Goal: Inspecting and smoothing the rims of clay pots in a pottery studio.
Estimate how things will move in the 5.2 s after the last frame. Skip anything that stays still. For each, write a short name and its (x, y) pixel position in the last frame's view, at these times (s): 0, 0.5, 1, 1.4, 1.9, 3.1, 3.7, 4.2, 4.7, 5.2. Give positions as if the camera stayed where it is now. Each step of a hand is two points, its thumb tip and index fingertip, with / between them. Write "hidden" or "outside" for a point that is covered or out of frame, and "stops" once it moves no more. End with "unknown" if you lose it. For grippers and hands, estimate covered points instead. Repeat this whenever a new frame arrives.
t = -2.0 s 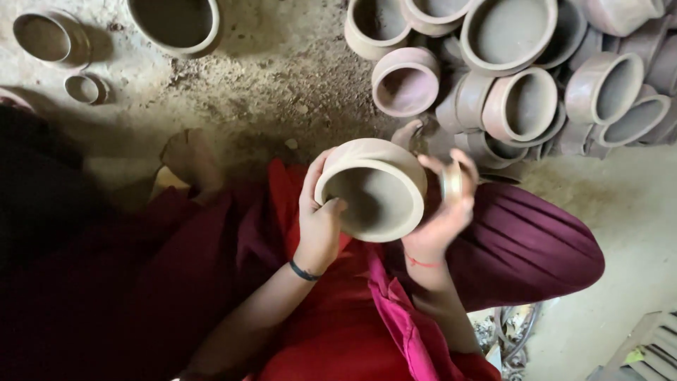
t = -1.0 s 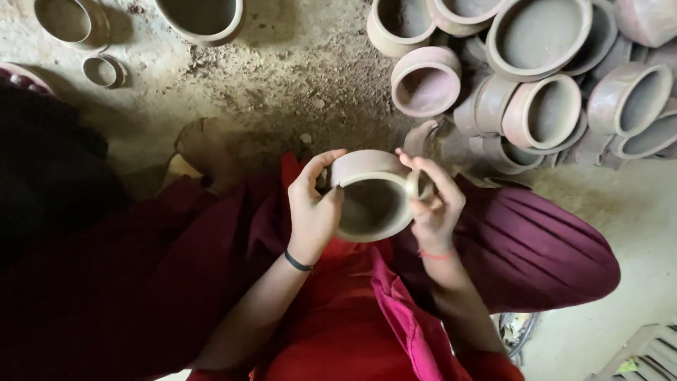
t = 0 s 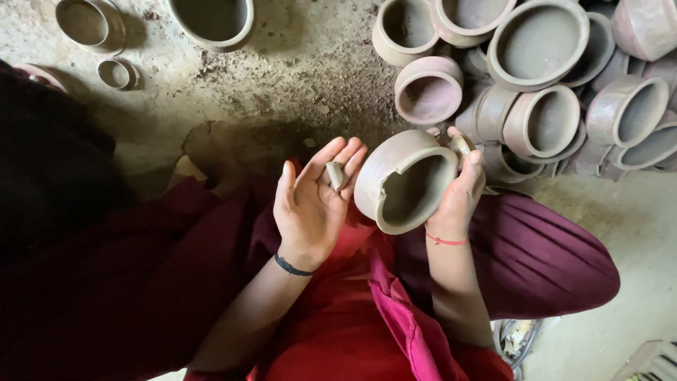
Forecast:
clay pot with chipped rim: (405, 182) (395, 168) (352, 191) (112, 321) (204, 267) outside hidden hidden hidden hidden
metal ring scraping tool: (461, 146) (440, 140) (449, 116) (170, 237) hidden (352, 165) (380, 183) (407, 174) (457, 207) (495, 231)
small clay rim shard: (335, 175) (344, 180) (355, 186) hidden hidden hidden hidden hidden hidden hidden
left hand: (285, 161)/(341, 141) (401, 216)/(394, 162) (319, 220)/(287, 166) (113, 357)/(91, 343) (212, 279)/(209, 279) outside (215, 163)/(146, 100) outside outside outside
right hand: (480, 153)/(451, 131) (457, 142)/(432, 125) (468, 124)/(435, 98) (230, 317)/(146, 175) unknown

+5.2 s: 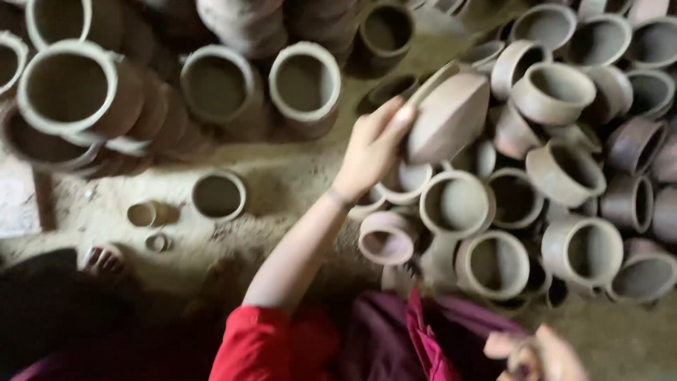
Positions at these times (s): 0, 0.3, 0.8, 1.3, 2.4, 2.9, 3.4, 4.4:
metal ring scraping tool: (526, 360) outside outside (360, 351) (342, 361) outside outside outside
clay pot with tapered base: (447, 113) (363, 314) (329, 366) (316, 374) outside outside outside outside
left hand: (401, 113)/(407, 114) (313, 274)/(353, 269) (293, 380)/(321, 349) (274, 375)/(318, 341) outside (254, 357)/(306, 341) outside outside
right hand: (546, 333)/(536, 332) outside/(427, 348) outside/(375, 378) (347, 355)/(350, 319) outside/(329, 344) outside outside outside

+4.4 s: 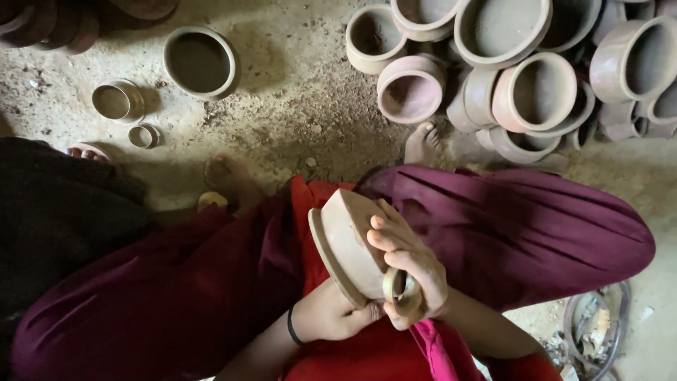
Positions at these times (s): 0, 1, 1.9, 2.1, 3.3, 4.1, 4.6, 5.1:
metal ring scraping tool: (400, 288) (363, 264) (342, 252) (343, 251) (346, 249) (383, 273) (390, 264) (392, 212)
clay pot with tapered base: (354, 249) (369, 224) (342, 230) (345, 230) (352, 229) (359, 231) (333, 228) (357, 224)
left hand: (384, 312)/(403, 290) (316, 232)/(375, 223) (313, 237)/(344, 260) (318, 235)/(343, 264) (323, 267)/(354, 252) (357, 288)/(366, 238) (319, 267)/(333, 206) (377, 276)/(375, 269)
right hand: (393, 298)/(394, 254) (341, 268)/(371, 229) (325, 260)/(342, 214) (325, 261)/(340, 215) (330, 257)/(337, 215) (366, 280)/(384, 231) (377, 268)/(390, 229) (382, 214)/(386, 180)

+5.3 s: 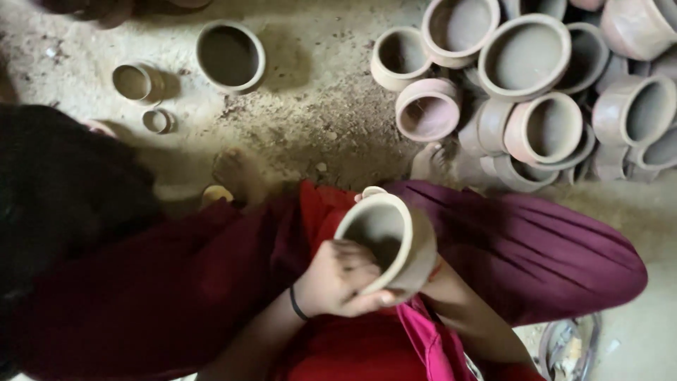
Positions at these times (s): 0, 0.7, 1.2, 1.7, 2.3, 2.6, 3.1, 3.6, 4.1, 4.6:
metal ring scraping tool: (373, 194) (376, 254) (376, 253) (375, 252) (376, 247) (370, 247) (362, 244) (370, 248) (402, 261) (400, 265)
clay pot with tapered base: (386, 247) (380, 225) (375, 227) (373, 227) (371, 227) (366, 227) (358, 216) (367, 220) (368, 233) (365, 228)
left hand: (388, 300)/(375, 281) (339, 233)/(382, 255) (355, 230)/(365, 268) (353, 225)/(375, 257) (338, 247)/(373, 258) (334, 266)/(372, 239) (365, 281)/(363, 235) (373, 285)/(371, 240) (372, 280)/(382, 224) (369, 277)/(376, 222)
right hand: (378, 222)/(366, 195) (352, 254)/(381, 218) (356, 257)/(376, 219) (351, 258)/(373, 216) (353, 255)/(372, 214) (351, 254)/(364, 213) (355, 254)/(351, 214) (365, 257)/(369, 216) (388, 264)/(384, 230) (382, 267)/(381, 232)

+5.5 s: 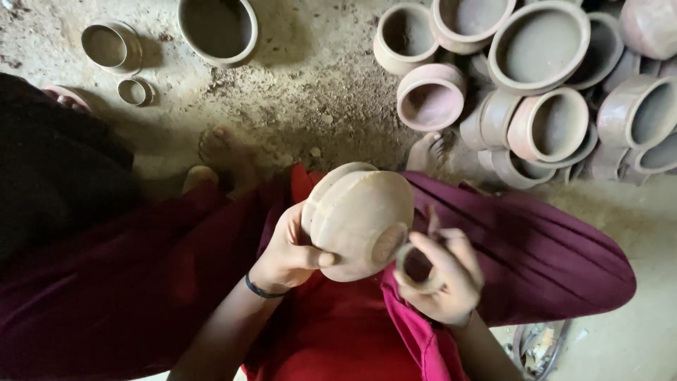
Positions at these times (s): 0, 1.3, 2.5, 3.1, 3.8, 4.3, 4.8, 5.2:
metal ring scraping tool: (420, 267) (369, 235) (395, 176) (447, 196) (385, 251) (368, 175) (389, 199) (376, 167)
clay pot with tapered base: (359, 221) (359, 199) (387, 234) (392, 231) (363, 212) (378, 228) (371, 227) (381, 227)
left hand: (338, 262)/(353, 193) (328, 194)/(353, 186) (379, 291)/(362, 270) (384, 267)/(378, 267) (393, 274)/(394, 242) (380, 273)/(383, 256) (398, 270)/(393, 245) (385, 274)/(389, 249)
right hand: (395, 260)/(414, 230) (364, 231)/(383, 202) (391, 215)/(384, 176) (440, 218)/(430, 183) (371, 252)/(390, 211) (368, 180)/(351, 179) (381, 205)/(374, 177) (371, 191)/(354, 193)

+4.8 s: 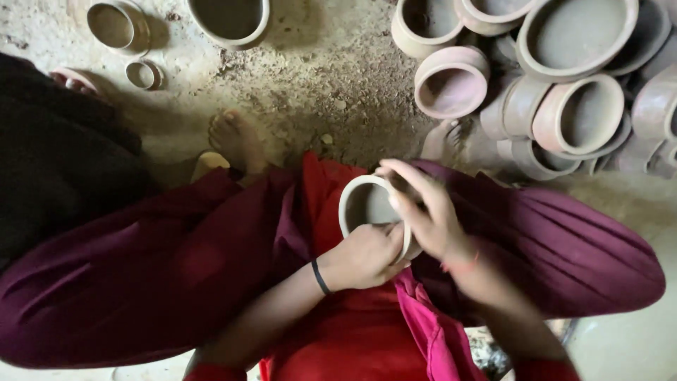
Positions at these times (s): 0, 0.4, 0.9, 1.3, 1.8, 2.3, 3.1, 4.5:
metal ring scraping tool: (400, 188) (386, 154) (404, 184) (386, 149) (439, 144) (415, 167) (372, 206) hidden
clay pot with tapered base: (381, 217) (390, 217) (389, 223) (385, 211) (382, 187) (360, 185) (366, 185) hidden
left hand: (407, 260)/(403, 235) (393, 265)/(399, 240) (409, 270)/(408, 246) (390, 258)/(394, 242) (353, 192)/(352, 155) (332, 189)/(325, 146) (366, 197)/(351, 151) (402, 196)/(406, 184)
right hand: (391, 194)/(385, 164) (380, 179)/(362, 181) (402, 183)/(393, 157) (377, 162)/(354, 166) (472, 146)/(421, 118) (392, 201)/(393, 150) (358, 220)/(363, 169) (674, 30)/outside

